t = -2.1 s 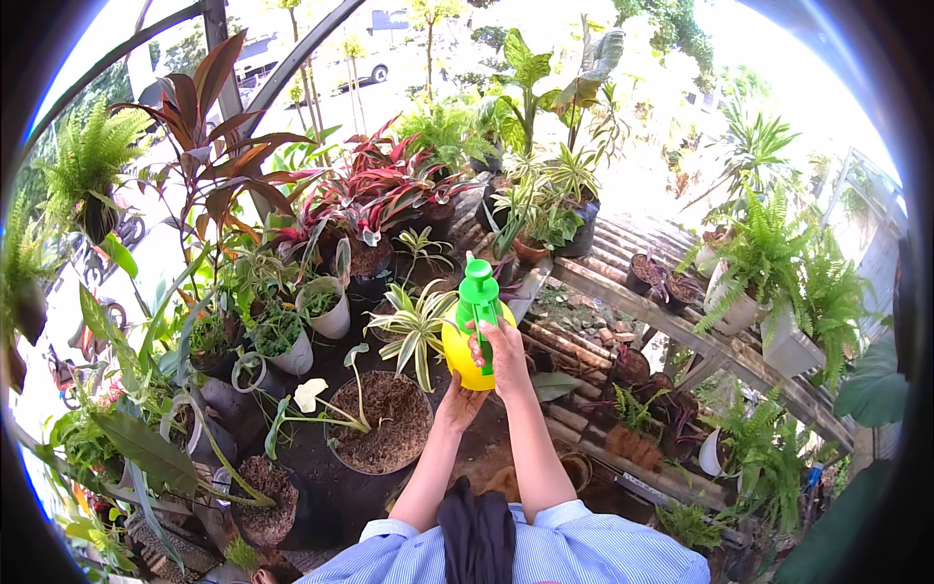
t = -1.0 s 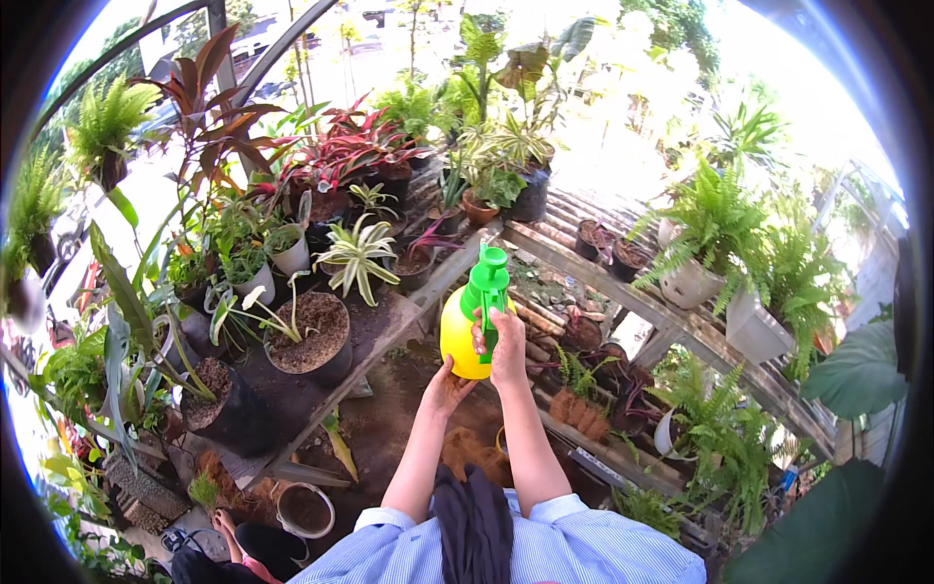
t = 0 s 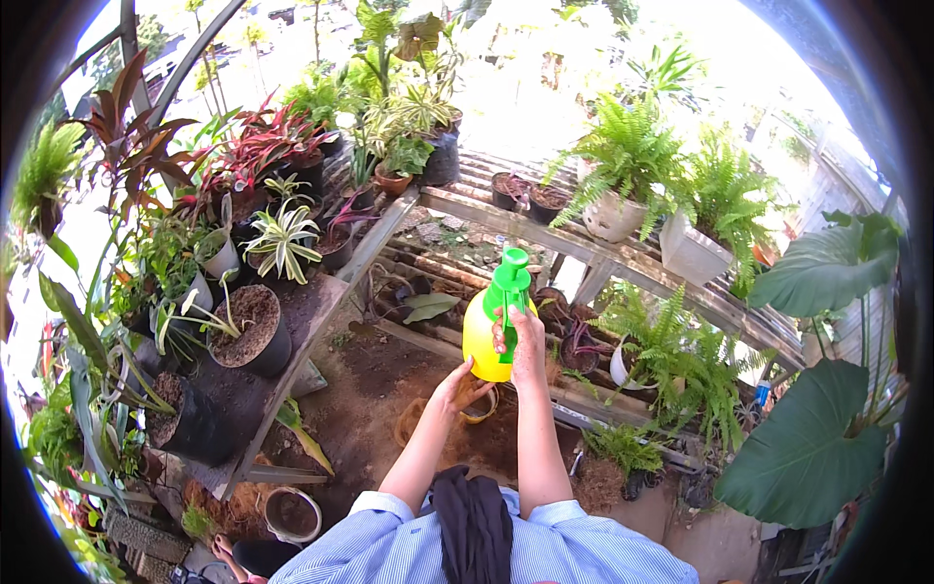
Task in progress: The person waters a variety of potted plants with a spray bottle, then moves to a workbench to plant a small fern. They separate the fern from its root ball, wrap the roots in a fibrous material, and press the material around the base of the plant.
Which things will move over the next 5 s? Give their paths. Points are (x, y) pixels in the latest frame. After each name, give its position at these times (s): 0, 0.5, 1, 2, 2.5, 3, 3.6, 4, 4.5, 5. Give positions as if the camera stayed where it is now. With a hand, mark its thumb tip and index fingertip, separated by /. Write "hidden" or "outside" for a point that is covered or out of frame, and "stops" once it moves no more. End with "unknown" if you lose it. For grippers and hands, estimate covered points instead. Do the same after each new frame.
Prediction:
yellow and green spray bottle: (499, 321) (341, 330) (249, 380) (299, 374) (279, 334) (273, 345) (235, 402) (221, 394) (223, 393) (230, 398)
left hand: (469, 357)/(484, 356) (338, 374)/(351, 362) (273, 420)/(285, 405) (309, 413)/(323, 409) (307, 379)/(327, 382) (305, 391)/(322, 394) (239, 436)/(280, 435) (232, 412)/(242, 398) (227, 419)/(249, 401) (300, 438)/(329, 440)
right hand: (513, 309)/(500, 312) (337, 316)/(328, 326) (220, 368)/(223, 383) (265, 364)/(277, 371) (274, 321)/(281, 324) (272, 338)/(277, 340) (208, 411)/(215, 404) (200, 404)/(207, 394) (203, 412)/(217, 397) (329, 433)/(331, 432)

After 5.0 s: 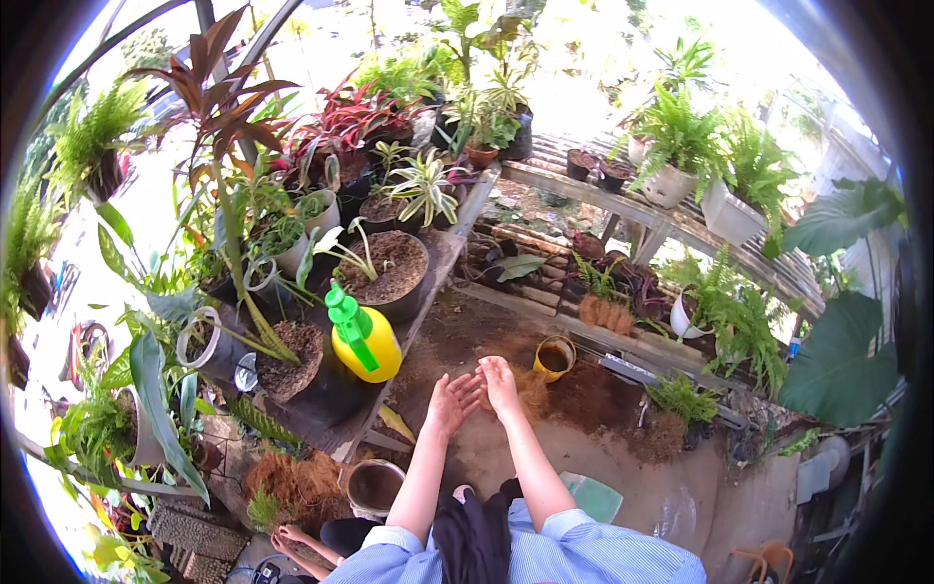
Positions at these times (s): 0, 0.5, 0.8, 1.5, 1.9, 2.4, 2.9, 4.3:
left hand: (445, 375)/(471, 376) (588, 374)/(594, 379) (632, 369)/(635, 372) (686, 315)/(687, 321) (686, 294)/(687, 299) (673, 302)/(672, 303) (636, 326)/(637, 326) (660, 384)/(658, 386)
right hand: (485, 361)/(483, 362) (685, 401)/(681, 399) (729, 426)/(724, 424) (744, 376)/(738, 375) (746, 339)/(741, 339) (714, 323)/(710, 324) (668, 348)/(666, 350) (685, 406)/(681, 405)

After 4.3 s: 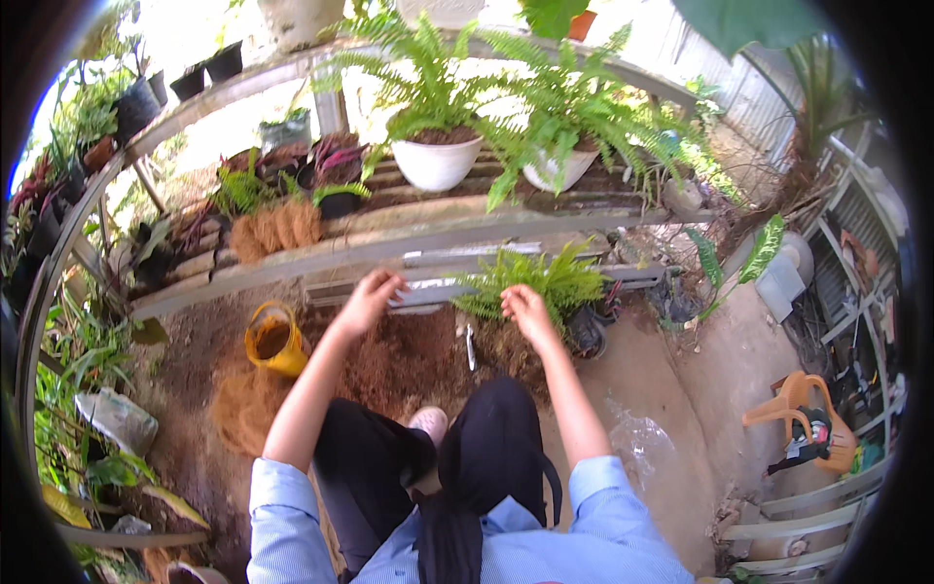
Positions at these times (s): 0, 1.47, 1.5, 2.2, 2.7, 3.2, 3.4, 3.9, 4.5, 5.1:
left hand: (398, 279)/(405, 286) (506, 345)/(495, 342) (506, 345)/(496, 343) (506, 340)/(499, 328) (520, 356)/(519, 335) (512, 331)/(513, 333) (516, 329)/(514, 336) (527, 347)/(518, 328) (512, 329)/(507, 333) (531, 347)/(544, 327)
right hand: (508, 294)/(502, 297) (533, 338)/(551, 325) (532, 341)/(552, 326) (551, 335)/(568, 325) (562, 343)/(571, 336) (530, 330)/(535, 329) (548, 324)/(546, 325) (543, 336)/(544, 323) (550, 323)/(551, 324) (572, 344)/(577, 343)

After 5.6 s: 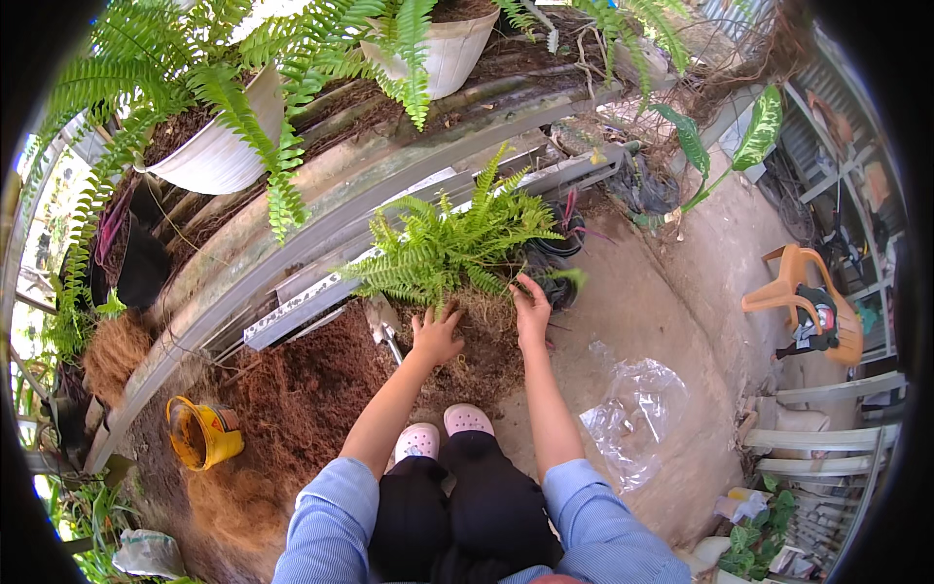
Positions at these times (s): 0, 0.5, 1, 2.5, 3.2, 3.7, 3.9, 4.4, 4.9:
left hand: (462, 342)/(458, 310) (454, 298)/(462, 299) (428, 295)/(443, 298) (444, 321)/(446, 314) (469, 337)/(455, 295) (428, 303)/(430, 274) (437, 307)/(434, 279) (441, 310)/(432, 301) (476, 321)/(474, 311)
right hand: (514, 291)/(520, 276) (479, 291)/(480, 285) (477, 330)/(479, 324) (470, 265)/(467, 262) (482, 322)/(488, 305) (480, 300)/(485, 296) (477, 307)/(483, 300) (528, 284)/(532, 278) (442, 250)/(447, 245)

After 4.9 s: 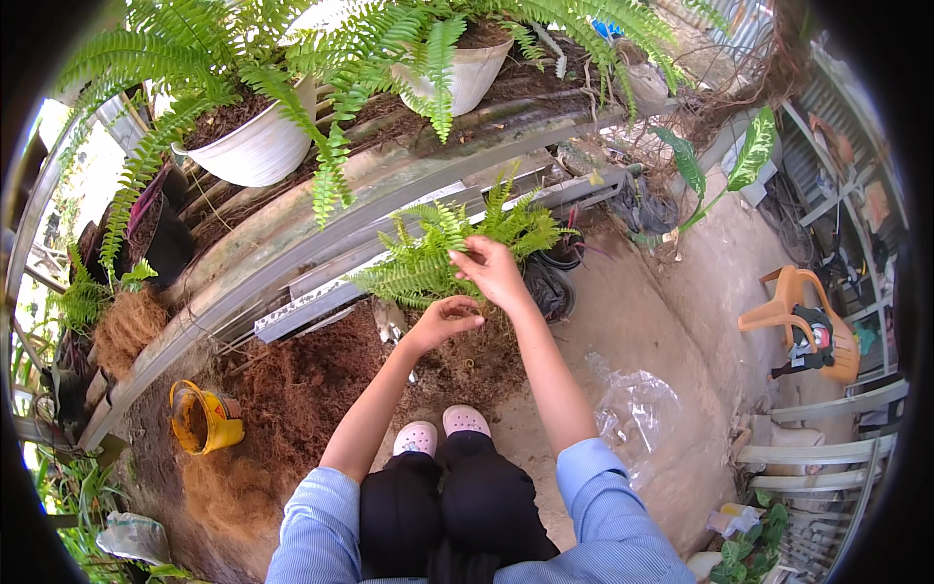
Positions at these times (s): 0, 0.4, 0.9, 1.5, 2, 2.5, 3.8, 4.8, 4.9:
small fern sprig: hidden hidden hidden (353, 310) (343, 328) (369, 310) hidden (510, 301) (501, 317)
left hand: (479, 321)/(478, 312) (412, 289)/(416, 293) (412, 332)/(411, 331) (349, 331)/(353, 329) (358, 350)/(361, 347) (417, 329)/(401, 320) (449, 305)/(457, 305) (459, 322)/(456, 308) (461, 319)/(458, 307)
right hand: (453, 253)/(456, 249) (461, 272)/(462, 261) (486, 317)/(485, 319) (483, 320)/(479, 321) (500, 317)/(499, 317) (465, 316)/(468, 311) (470, 312)/(470, 322) (468, 316)/(474, 312) (467, 316)/(472, 312)

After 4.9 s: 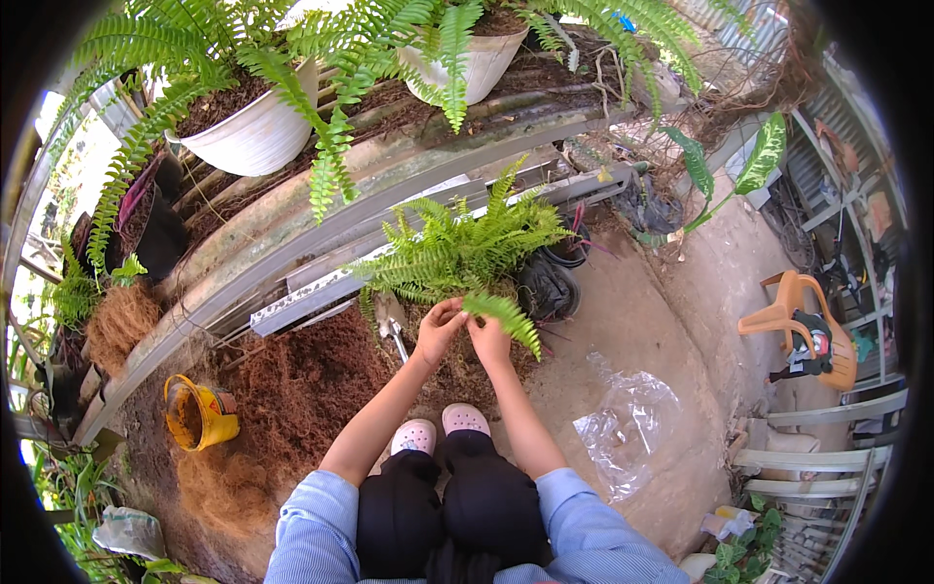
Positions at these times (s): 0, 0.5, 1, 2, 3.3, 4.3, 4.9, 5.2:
small fern sprig: (505, 315) (379, 326) (370, 315) (384, 292) (376, 307) (381, 301) (363, 308) (362, 312)
left hand: (464, 317)/(461, 304) (459, 313)/(457, 305) (457, 313)/(455, 312) (459, 305)/(457, 305) (469, 314)/(460, 310) (461, 315)/(450, 316) (444, 317)/(429, 315) (449, 324)/(437, 322)
right hand: (470, 313)/(475, 309) (475, 310)/(471, 315) (466, 311)/(468, 311) (483, 307)/(479, 306) (480, 318)/(485, 311) (468, 314)/(473, 316) (508, 305)/(507, 319) (502, 304)/(506, 305)

